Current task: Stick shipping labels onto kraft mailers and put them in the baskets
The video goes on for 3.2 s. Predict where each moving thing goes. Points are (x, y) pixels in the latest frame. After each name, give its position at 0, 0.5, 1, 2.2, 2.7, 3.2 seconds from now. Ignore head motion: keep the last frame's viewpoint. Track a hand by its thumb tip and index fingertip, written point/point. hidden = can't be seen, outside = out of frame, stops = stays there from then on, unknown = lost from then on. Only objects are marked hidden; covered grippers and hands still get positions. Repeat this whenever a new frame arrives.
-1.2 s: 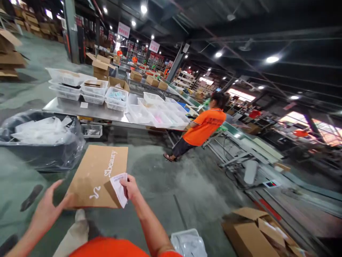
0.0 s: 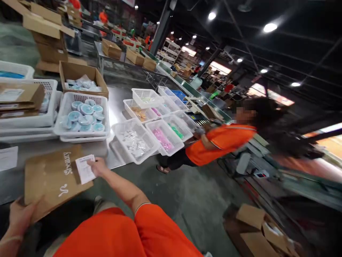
kraft mailer with white logo: (56, 178) (39, 174) stops
strip of shipping labels: (85, 168) (69, 162) (39, 197) (20, 183) (45, 203) outside
right hand: (84, 160)/(89, 161) (71, 155)/(78, 156) (48, 170)/(61, 172) (40, 188)/(30, 184) unknown

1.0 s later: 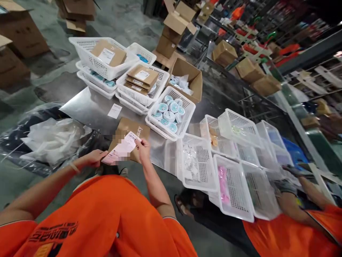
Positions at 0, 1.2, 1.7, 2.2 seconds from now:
strip of shipping labels: (121, 149) (123, 136) (121, 156) (91, 171)
left hand: (110, 151)/(104, 153) (124, 150)/(125, 150) (110, 166)/(109, 168) (96, 164)/(100, 157)
right hand: (134, 138)/(137, 145) (128, 147)/(126, 141) unknown

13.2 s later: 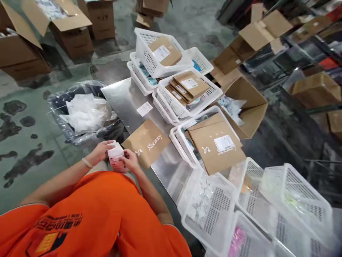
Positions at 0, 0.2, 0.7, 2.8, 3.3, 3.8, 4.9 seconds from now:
strip of shipping labels: (116, 155) (119, 160) (132, 160) (129, 146) (115, 132) (104, 122) (118, 118)
left hand: (118, 144)/(115, 141) (120, 145)/(118, 142) (137, 156)/(134, 154) (143, 149)/(133, 139) (96, 100)/(92, 99) (87, 93)/(83, 91) (109, 118)/(108, 120)
right hand: (117, 157)/(120, 155) (121, 152)/(124, 149) (138, 151)/(138, 152) (169, 150)/(178, 134) (125, 147)/(126, 144) (114, 127)/(122, 135) (129, 114)/(132, 118)

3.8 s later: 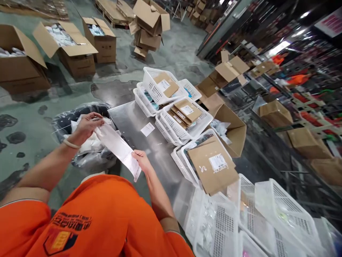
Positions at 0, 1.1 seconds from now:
strip of shipping labels: (119, 147) (128, 140)
left hand: (107, 120)/(100, 117) (120, 140)/(118, 142)
right hand: (129, 152)/(133, 158) (138, 137)/(141, 140)

